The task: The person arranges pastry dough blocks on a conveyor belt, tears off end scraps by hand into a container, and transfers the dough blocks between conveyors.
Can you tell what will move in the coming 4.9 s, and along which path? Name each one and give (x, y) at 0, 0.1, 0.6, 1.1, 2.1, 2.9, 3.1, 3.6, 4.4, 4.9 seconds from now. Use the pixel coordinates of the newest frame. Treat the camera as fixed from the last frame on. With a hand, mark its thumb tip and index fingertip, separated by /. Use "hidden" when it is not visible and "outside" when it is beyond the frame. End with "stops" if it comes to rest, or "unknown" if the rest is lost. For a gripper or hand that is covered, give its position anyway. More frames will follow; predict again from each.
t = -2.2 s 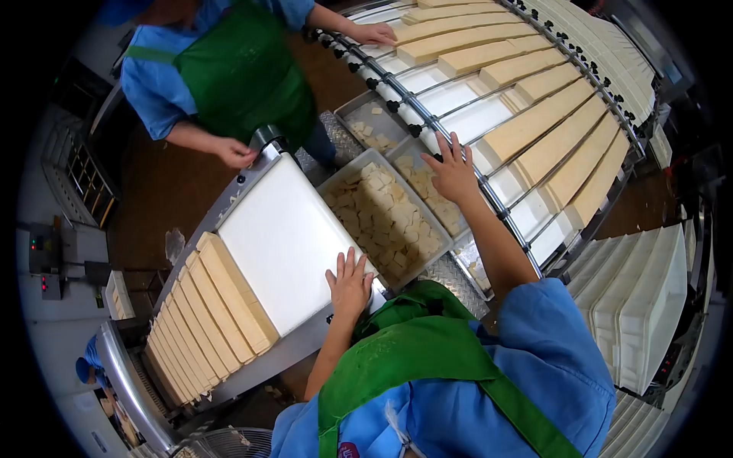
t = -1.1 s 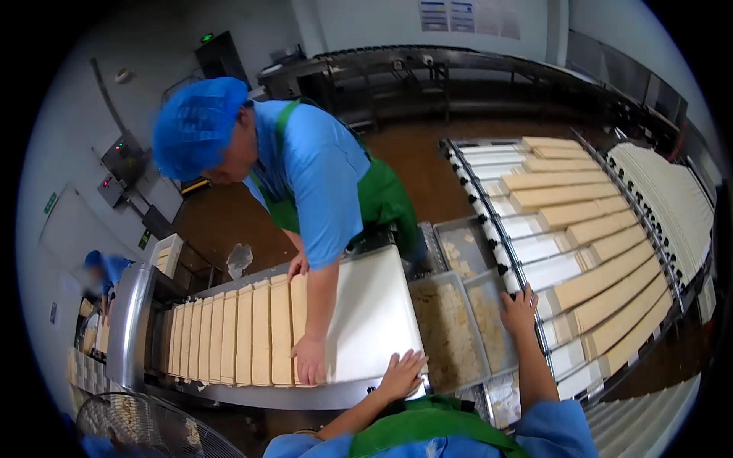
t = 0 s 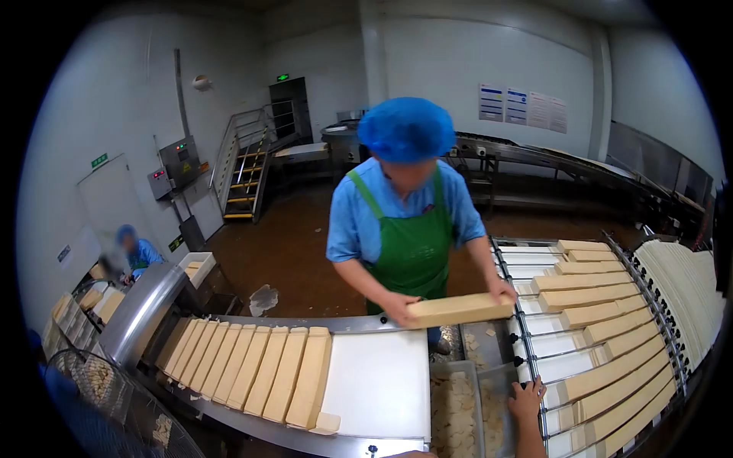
long layered dough block: (308, 378) (308, 378) (308, 378) (308, 378) (311, 376) (469, 372) (520, 369) (561, 363) (565, 366) (592, 357)
small dough end scrap: hidden hidden hidden hidden hidden hidden hidden hidden (539, 372) (424, 420)
left hand: outside/(439, 445) (427, 457)/(437, 444) outside/(431, 448) (385, 439)/(385, 435) (325, 427)/(299, 412) (418, 402)/(415, 374) (479, 389)/(475, 362) (530, 380)/(536, 357) (534, 377)/(536, 362) (401, 407)/(390, 394)
right hand: (509, 400)/(515, 385) (509, 401)/(514, 384) (509, 401)/(513, 385) (488, 394)/(495, 381) (315, 344)/(329, 331) (499, 354)/(523, 357) (558, 351)/(574, 357) (595, 345)/(598, 353) (593, 345)/(608, 344) (540, 363)/(552, 347)

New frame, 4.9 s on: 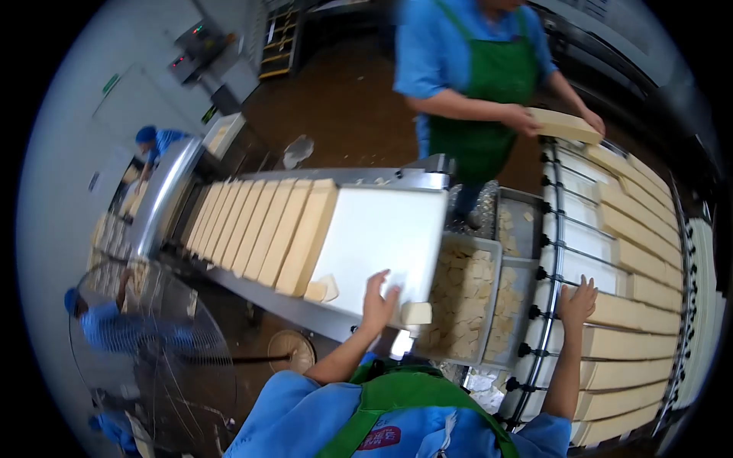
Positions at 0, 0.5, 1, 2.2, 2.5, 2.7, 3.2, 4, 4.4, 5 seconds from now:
long layered dough block: (306, 237) (306, 237) (320, 239) (556, 259) (581, 265) (584, 267) (599, 275) (611, 280) stops
long layered dough block: (269, 231) (269, 231) (269, 231) (269, 231) (269, 231) (269, 231) (269, 231) (269, 231) (269, 231) (311, 235)
left hand: (396, 289)/(386, 271) (308, 293)/(284, 278) (318, 285)/(291, 271) (508, 264)/(516, 229) (541, 258)/(549, 238) (548, 260)/(558, 240) (564, 263)/(568, 250) (421, 309)/(422, 304) (301, 287)/(281, 277) (301, 283)/(278, 268)
right hand: (565, 289)/(584, 276) (404, 251)/(413, 232) (310, 197)/(322, 179) (600, 260)/(608, 273) (621, 272)/(621, 281) (623, 273)/(623, 282) (620, 276)/(631, 284) (562, 286)/(566, 283) (426, 283)/(424, 276) (329, 223)/(338, 205)

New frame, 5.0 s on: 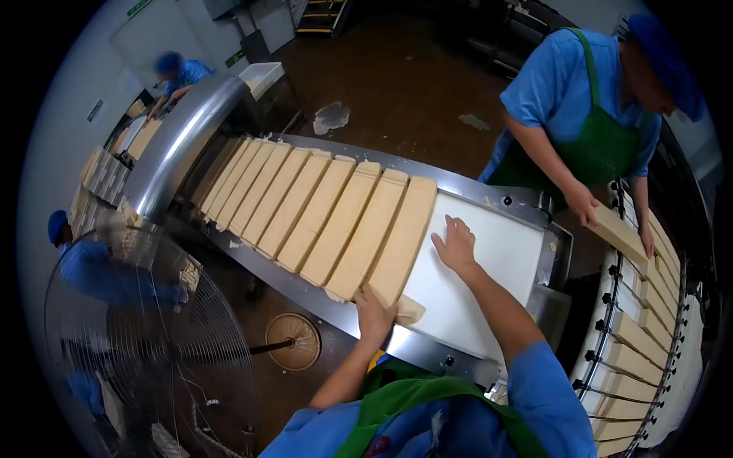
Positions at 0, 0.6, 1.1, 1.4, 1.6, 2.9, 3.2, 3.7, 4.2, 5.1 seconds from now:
long layered dough block: (402, 243) (420, 256) (525, 305) (561, 409) (545, 449) (548, 448) (577, 450) stops
long layered dough block: (340, 224) (340, 224) (340, 224) (340, 224) (340, 224) (340, 224) (340, 224) (340, 224) (340, 224) (394, 248)
left hand: (394, 305)/(365, 283) (406, 308)/(381, 280) (493, 325)/(499, 297) (544, 403)/(564, 401) (529, 449)/outside (570, 429)/(576, 425) (558, 382)/(563, 364) (450, 340)/(449, 330) (373, 305)/(348, 289) (389, 301)/(355, 278)
right hand: (435, 237)/(447, 219) (435, 210)/(458, 192) (572, 302)/(589, 310) (599, 425)/(593, 437) (584, 449)/(577, 454) (595, 436)/(603, 440) (602, 397)/(615, 395) (569, 357)/(582, 344) (507, 328)/(512, 313) (394, 198)/(412, 182)

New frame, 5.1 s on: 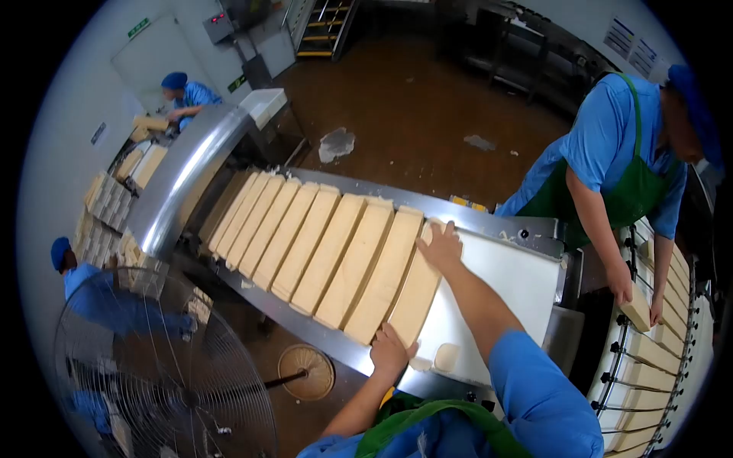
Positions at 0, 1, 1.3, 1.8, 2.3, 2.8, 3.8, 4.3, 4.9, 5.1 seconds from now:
long layered dough block: (417, 289) (613, 405) (604, 455) (613, 453) (619, 452) (605, 447) hidden hidden hidden hidden
long layered dough block: (354, 262) (354, 262) (354, 262) (354, 262) (354, 262) (354, 262) (354, 262) (412, 280) (420, 287) (468, 300)
left hand: (417, 346)/(382, 325) (558, 410)/(582, 386) outside/(589, 451) outside/(597, 450) (586, 457)/(601, 448) (590, 442)/(605, 434) (397, 349)/(367, 338) (407, 345)/(376, 322) (413, 345)/(382, 320) (438, 350)/(418, 320)
right hand: (419, 242)/(436, 224) (622, 397)/(625, 405) (611, 444)/(608, 448) (620, 439)/(615, 442) (623, 440)/(623, 442) (617, 430)/(623, 437) (551, 357)/(554, 355) (464, 293)/(471, 277) (432, 243)/(452, 225) (490, 261)/(516, 253)

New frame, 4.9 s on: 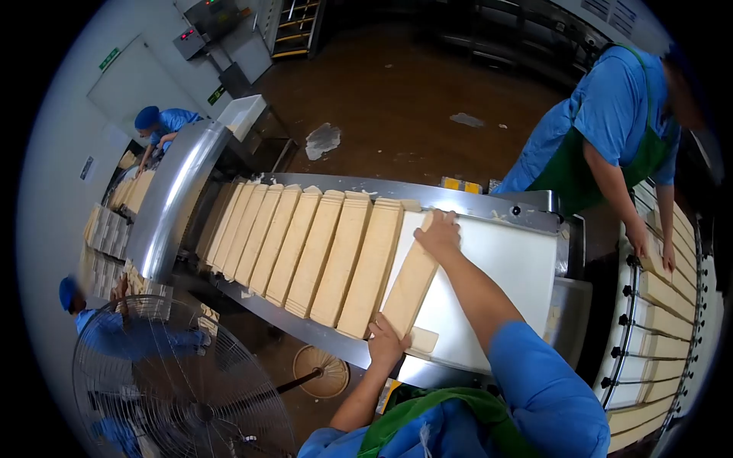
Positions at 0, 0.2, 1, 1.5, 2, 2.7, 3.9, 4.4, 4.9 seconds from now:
long layered dough block: (412, 278) (463, 287) (621, 397) (632, 399) (639, 397) (628, 395) hidden hidden hidden
long layered dough block: (341, 260) (341, 260) hidden hidden hidden hidden (394, 266) (396, 269) (490, 290)
small dough end scrap: hidden hidden hidden (617, 403) (618, 404) (608, 373) hidden hidden hidden
left hand: (410, 337)/(376, 316) (435, 340)/(413, 312) (592, 409)/(617, 384) (612, 410)/(629, 390) (616, 409)/(631, 389) (602, 382)/(615, 358) (398, 323)/(364, 310) (403, 322)/(368, 310) (459, 341)/(439, 316)
right hand: (418, 232)/(437, 212) (480, 244)/(507, 233) (639, 389)/(636, 399) (648, 388)/(644, 393) (647, 391)/(649, 392) (641, 383)/(652, 380) (454, 283)/(457, 263) (387, 227)/(402, 205) (500, 263)/(529, 248)

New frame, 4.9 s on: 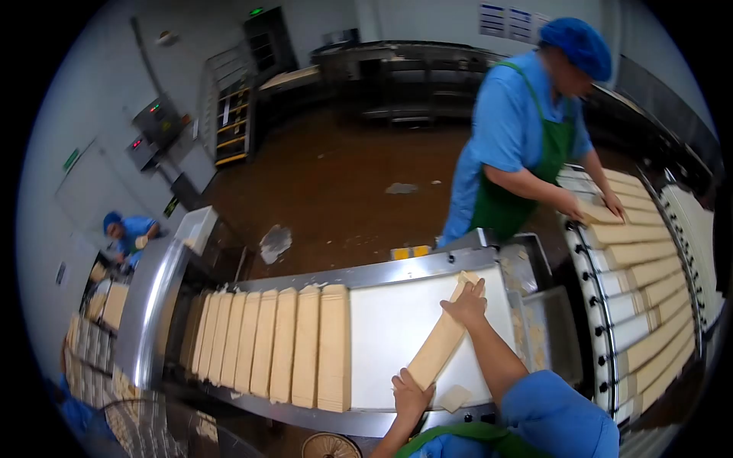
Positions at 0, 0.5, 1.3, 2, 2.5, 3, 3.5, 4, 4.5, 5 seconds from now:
long layered dough block: (444, 334) (582, 334) (636, 329) (646, 326) (652, 322) stops
small dough end scrap: hidden hidden hidden (615, 340) (580, 348) hidden hidden hidden hidden hidden
left hand: (432, 386)/(405, 371) (539, 365)/(542, 337) (622, 348)/(627, 331) (622, 338)/(626, 328) (562, 361)/(570, 349) (537, 393)/(545, 386) (533, 395)/(544, 390) (534, 395)/(543, 390) (535, 394)/(543, 391) (490, 399)/(499, 394)
right hand: (445, 308)/(469, 286) (608, 317)/(625, 317) (653, 311)/(651, 318) (657, 304)/(661, 301) unknown

